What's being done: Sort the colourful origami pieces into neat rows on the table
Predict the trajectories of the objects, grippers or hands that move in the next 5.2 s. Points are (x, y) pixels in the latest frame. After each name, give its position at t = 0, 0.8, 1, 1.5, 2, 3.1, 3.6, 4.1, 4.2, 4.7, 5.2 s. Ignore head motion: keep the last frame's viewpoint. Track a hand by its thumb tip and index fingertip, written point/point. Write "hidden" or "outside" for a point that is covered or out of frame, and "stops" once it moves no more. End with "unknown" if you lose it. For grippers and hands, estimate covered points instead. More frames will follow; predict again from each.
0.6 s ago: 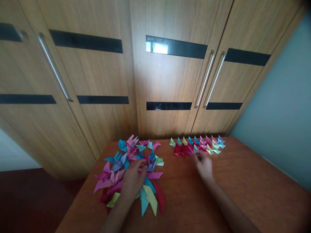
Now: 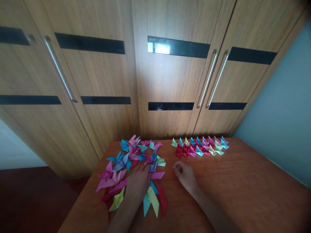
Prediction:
lavender origami piece: (154, 166) (165, 169) (169, 173) (169, 173) (185, 152) (225, 150) stops
blue origami piece: (154, 157) (154, 157) (154, 157) (154, 157) (154, 157) (154, 157) (154, 157) (154, 157) (154, 157) (154, 157) (158, 163)
left hand: (147, 173)/(151, 166) (157, 173)/(162, 168) (160, 176)/(166, 169) (163, 176)/(164, 171) (161, 171)/(162, 170) (163, 174)/(165, 174) (160, 175)/(164, 173) (145, 170)/(148, 162) (139, 166)/(139, 157) (154, 155)/(153, 147) (159, 167)/(156, 161)
right hand: (176, 168)/(174, 170) (173, 171)/(171, 164) (171, 174)/(168, 170) (171, 175)/(168, 173) (193, 158)/(190, 155) (229, 153)/(230, 154) (234, 155)/(237, 154) (200, 162)/(199, 161) (195, 161)/(193, 162) (190, 163)/(188, 164) (190, 164)/(188, 165)

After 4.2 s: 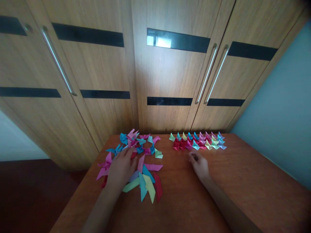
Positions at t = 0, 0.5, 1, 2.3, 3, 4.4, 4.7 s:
pink origami piece: hidden hidden hidden (150, 160) (154, 155) (195, 147) (236, 145)
blue origami piece: (152, 150) (152, 150) (155, 155) stops
left hand: (137, 157)/(137, 149) (152, 148)/(151, 140) (156, 159)/(154, 153) (143, 159)/(148, 159) (146, 155)/(149, 153) (164, 166)/(167, 165) (166, 167)/(169, 167)
right hand: (191, 154)/(189, 155) (187, 156)/(184, 157) (187, 156)/(185, 158) (187, 157)/(185, 158) (184, 157)/(183, 157) (201, 153)/(199, 151) (238, 149)/(240, 152)

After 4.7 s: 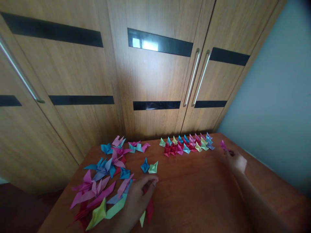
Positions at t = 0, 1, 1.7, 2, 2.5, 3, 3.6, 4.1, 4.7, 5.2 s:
pink origami piece: (224, 146) (215, 145) stops
blue origami piece: (125, 173) (125, 173) (125, 173) (125, 173) (128, 170) (131, 167) (148, 171) (151, 183) (152, 182) (152, 181)
left hand: (156, 182)/(159, 180) (154, 180)/(157, 178) (152, 183)/(158, 182) (140, 176)/(145, 174) (131, 176)/(129, 174) (127, 175)/(128, 174) (140, 176)/(145, 171) (141, 178)/(147, 177) (146, 183)/(154, 173) (145, 180)/(149, 174)
right hand: (225, 150)/(227, 152) (217, 148)/(219, 150) (226, 152)/(228, 151) (207, 161)/(206, 161) (167, 165)/(165, 167) (166, 168)/(164, 170) (164, 168)/(161, 169) (159, 177)/(156, 177) (157, 188)/(156, 187) (159, 180)/(156, 182)

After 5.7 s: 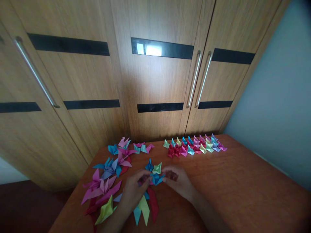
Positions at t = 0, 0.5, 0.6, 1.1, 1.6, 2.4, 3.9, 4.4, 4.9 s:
blue origami piece: (156, 179) (189, 152) (208, 149) (225, 154) (223, 151) stops
blue origami piece: (149, 166) (149, 166) (149, 166) (149, 166) (149, 166) (149, 166) (141, 167) (151, 175) (156, 177)
left hand: (150, 178)/(154, 177) (150, 176)/(154, 175) (150, 177)/(155, 175) (150, 179)/(157, 176) (151, 179)/(156, 176) (148, 177)/(153, 175) (137, 169)/(140, 168) (144, 174)/(148, 171) (151, 179)/(154, 174)
right hand: (163, 179)/(162, 175) (195, 159)/(194, 159) (212, 157)/(212, 157) (229, 158)/(231, 160) (227, 156)/(229, 157) (228, 158)/(229, 159) (169, 169)/(169, 172) (165, 173)/(163, 172) (161, 177)/(159, 176)

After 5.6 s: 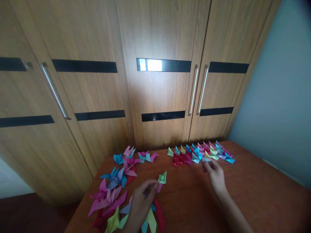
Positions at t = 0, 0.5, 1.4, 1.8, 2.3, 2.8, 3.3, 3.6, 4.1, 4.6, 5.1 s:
blue origami piece: (198, 155) (227, 166) (223, 161) stops
light green origami piece: (162, 178) (162, 178) (162, 178) (162, 178) (162, 178) (163, 179) (159, 174) (161, 186) (166, 189) stops
left hand: (158, 185)/(159, 186) (160, 187)/(162, 188) (155, 186)/(158, 186) (145, 182)/(148, 179) (151, 192)/(156, 186) (159, 184)/(162, 180) (153, 179)/(156, 180) (154, 190)/(158, 191) (160, 193)/(164, 184) (162, 193)/(167, 187) (161, 192)/(166, 190)
right hand: (203, 162)/(203, 166) (230, 169)/(232, 170) (225, 166)/(228, 165) (228, 168)/(231, 170) (182, 175)/(183, 179) (182, 176)/(183, 179) (182, 176)/(184, 179) (179, 181)/(178, 182) (172, 189)/(170, 189) stops

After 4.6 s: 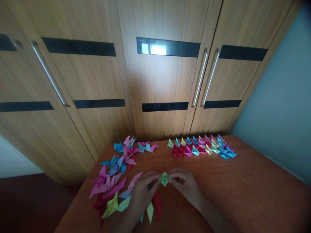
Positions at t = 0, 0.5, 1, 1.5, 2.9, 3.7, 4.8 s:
light green origami piece: (165, 179) (164, 179) (169, 170) (217, 150) (216, 154) stops
left hand: (160, 182)/(165, 177) (159, 180)/(164, 180) (157, 177)/(160, 176) (156, 177)/(159, 174) (153, 178)/(158, 172) (146, 170)/(148, 161) (154, 158)/(156, 155)
right hand: (169, 181)/(167, 179) (169, 181)/(167, 179) (176, 172)/(174, 172) (222, 156)/(223, 156) (220, 158)/(223, 156) (177, 168)/(173, 167) (178, 168)/(174, 168)

